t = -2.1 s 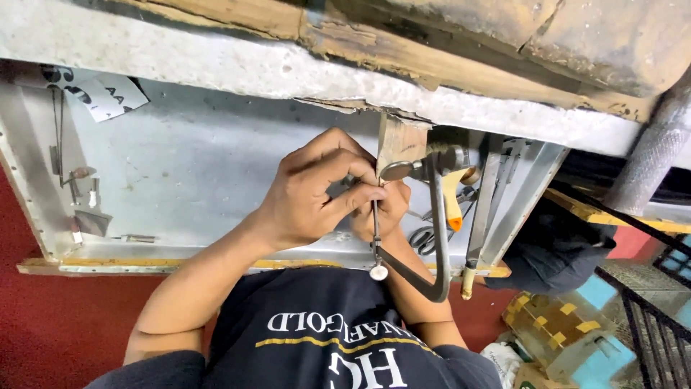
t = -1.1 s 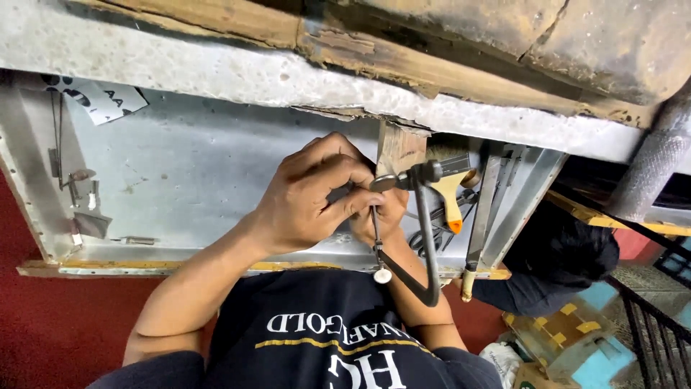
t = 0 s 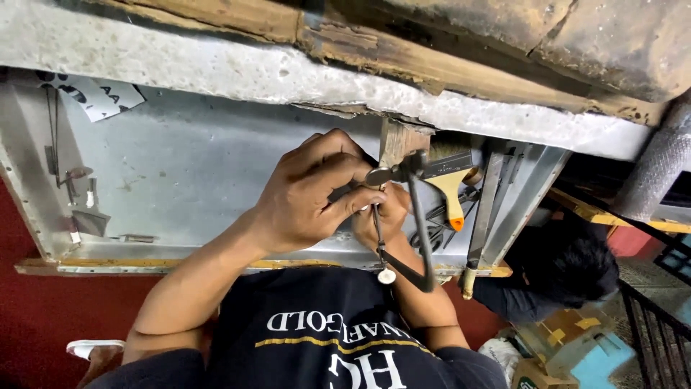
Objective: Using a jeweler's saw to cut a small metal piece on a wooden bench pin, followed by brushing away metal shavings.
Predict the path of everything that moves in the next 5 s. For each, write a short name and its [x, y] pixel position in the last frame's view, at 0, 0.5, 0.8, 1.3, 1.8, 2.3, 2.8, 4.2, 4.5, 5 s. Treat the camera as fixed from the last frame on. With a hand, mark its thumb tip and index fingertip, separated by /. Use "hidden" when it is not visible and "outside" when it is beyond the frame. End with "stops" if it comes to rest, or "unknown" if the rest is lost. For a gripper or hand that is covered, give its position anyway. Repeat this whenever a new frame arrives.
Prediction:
jeweler's saw: [406, 223] [399, 224] [400, 223] [395, 220] [392, 218] [386, 217] [387, 215] [385, 209] [383, 203] [377, 201]
left hand: [381, 186]/[377, 182] [381, 187]/[372, 186] [379, 184]/[373, 188] [379, 184]/[371, 195] [381, 188]/[372, 192] [383, 188]/[374, 187] [384, 186]/[378, 186] [379, 190]/[367, 186] stops
right hand: [365, 190]/[357, 192] [371, 188]/[359, 193] [369, 181]/[356, 190] [374, 176]/[364, 192] [372, 197]/[364, 201] [377, 210]/[366, 205] [371, 185]/[359, 198] [371, 191]/[360, 191] [371, 179]/[363, 180] [370, 183]/[367, 193]

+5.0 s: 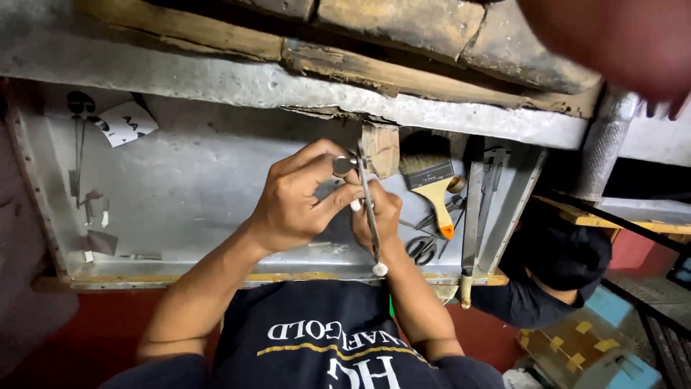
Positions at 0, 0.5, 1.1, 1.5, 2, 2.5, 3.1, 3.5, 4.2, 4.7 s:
jeweler's saw: [369, 209] [368, 209] [366, 209] [364, 209] [363, 204] [361, 204] [361, 206] [360, 207] [356, 201] [354, 203]

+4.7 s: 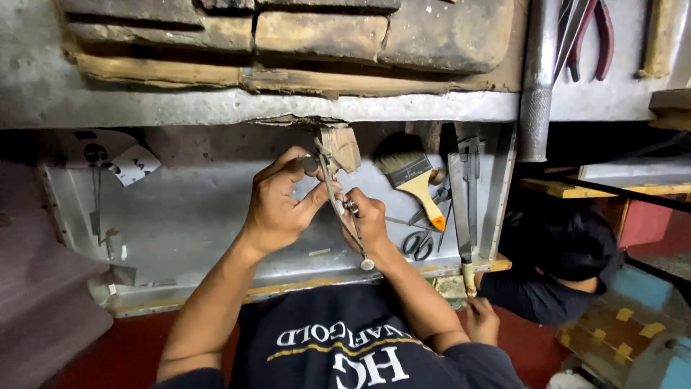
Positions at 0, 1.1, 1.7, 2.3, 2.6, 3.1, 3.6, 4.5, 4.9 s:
jeweler's saw: [339, 205] [345, 204] [350, 205] [365, 204] [367, 195] [368, 208] [369, 209] [362, 206] [363, 210]
right hand: [342, 196]/[348, 211] [341, 196]/[346, 209] [341, 195]/[346, 210] [346, 193]/[343, 200] [337, 182]/[331, 191] [338, 190]/[340, 199] [341, 195]/[340, 203] [347, 195]/[342, 198] [347, 200]/[351, 216]

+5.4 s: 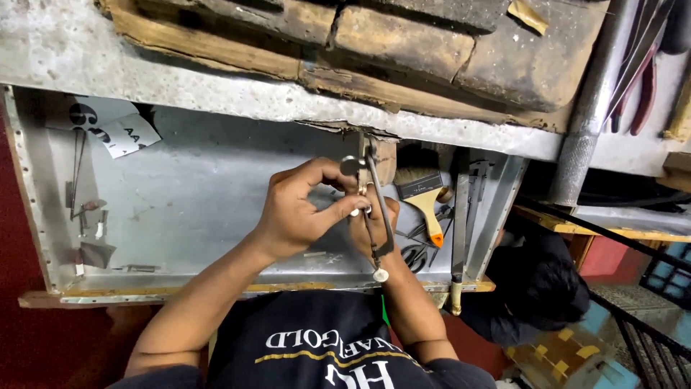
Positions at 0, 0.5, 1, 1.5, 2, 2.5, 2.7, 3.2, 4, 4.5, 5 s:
jeweler's saw: [379, 207] [372, 207] [387, 208] [383, 203] [387, 215] [384, 215] [384, 222] [384, 217] [376, 225] stops
left hand: [359, 194]/[351, 186] [353, 196]/[346, 179] [370, 192]/[363, 193] [364, 190]/[355, 193] [367, 189]/[359, 195] [368, 190]/[360, 196] [370, 191]/[362, 195] [372, 192]/[362, 198] [371, 190]/[365, 191] [372, 191]/[363, 195] [372, 189]/[363, 197]
right hand: [358, 193]/[359, 209] [349, 191]/[359, 215] [363, 191]/[351, 195] [359, 192]/[350, 201] [358, 195]/[351, 201] [362, 191]/[365, 192] [361, 205]/[354, 212] [361, 202]/[355, 201] [364, 213]/[357, 213] [363, 206]/[358, 208] [358, 206]/[357, 214]

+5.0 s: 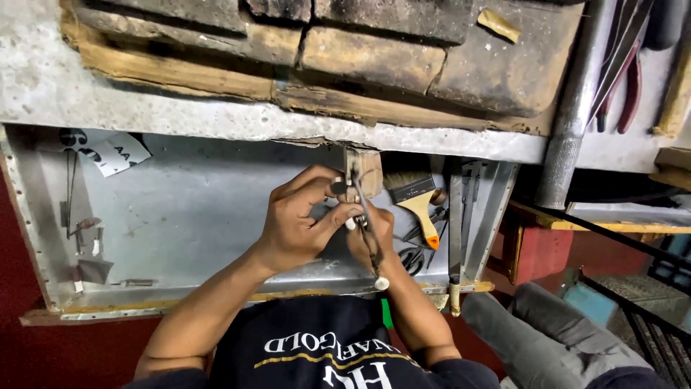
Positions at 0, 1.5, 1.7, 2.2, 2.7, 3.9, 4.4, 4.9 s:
jeweler's saw: [367, 225] [361, 209] [366, 227] [365, 225] [365, 227] [369, 210] stops
right hand: [350, 211]/[349, 218] [340, 201]/[350, 210] [356, 217]/[363, 235] [354, 218]/[362, 232] [357, 215]/[363, 230] [350, 208]/[350, 216] [354, 202]/[361, 217] [352, 200]/[354, 215]

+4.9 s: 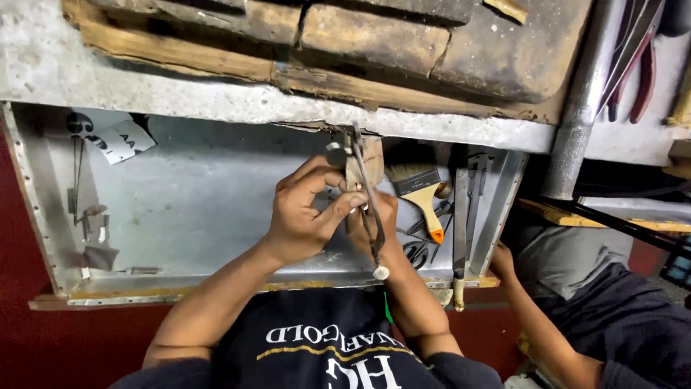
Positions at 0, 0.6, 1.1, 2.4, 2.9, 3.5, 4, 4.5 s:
jeweler's saw: [369, 200] [369, 205] [378, 211] [353, 217] [349, 217] [336, 204] [308, 207] [342, 203]
right hand: [354, 194]/[356, 209] [353, 188]/[356, 208] [356, 191]/[360, 210] [361, 203]/[363, 216] [359, 204]/[360, 215] [349, 192]/[357, 203] [346, 191]/[352, 199] [353, 187]/[354, 192]

